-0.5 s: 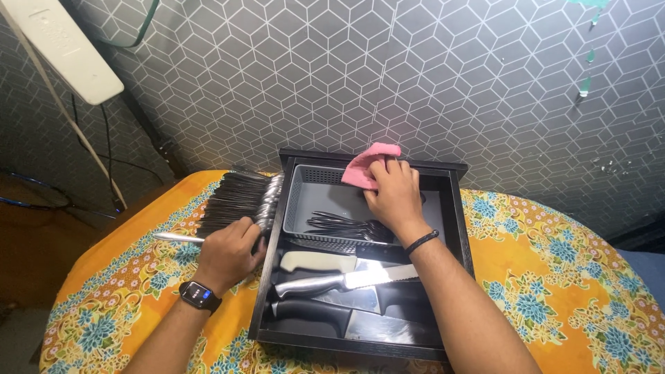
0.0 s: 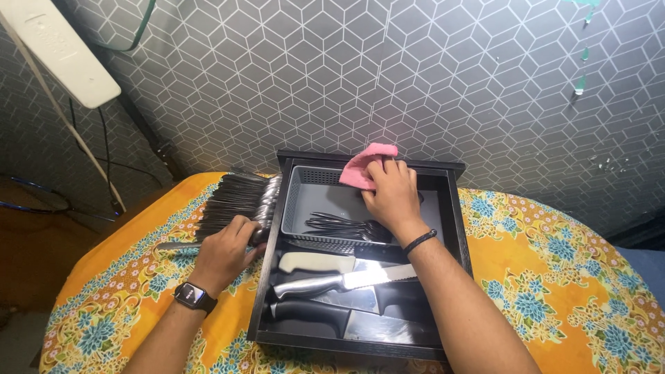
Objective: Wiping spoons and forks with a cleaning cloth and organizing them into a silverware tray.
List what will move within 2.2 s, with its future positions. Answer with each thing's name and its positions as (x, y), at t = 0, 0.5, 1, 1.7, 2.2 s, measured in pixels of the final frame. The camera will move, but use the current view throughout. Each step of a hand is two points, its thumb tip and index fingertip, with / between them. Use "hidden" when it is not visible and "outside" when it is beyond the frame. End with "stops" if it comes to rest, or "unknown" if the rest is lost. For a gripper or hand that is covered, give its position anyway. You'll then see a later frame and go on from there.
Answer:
left hand: (264, 247)/(256, 226) (261, 242)/(252, 239) (260, 235)/(251, 227) (257, 230)/(242, 245) (265, 242)/(253, 225)

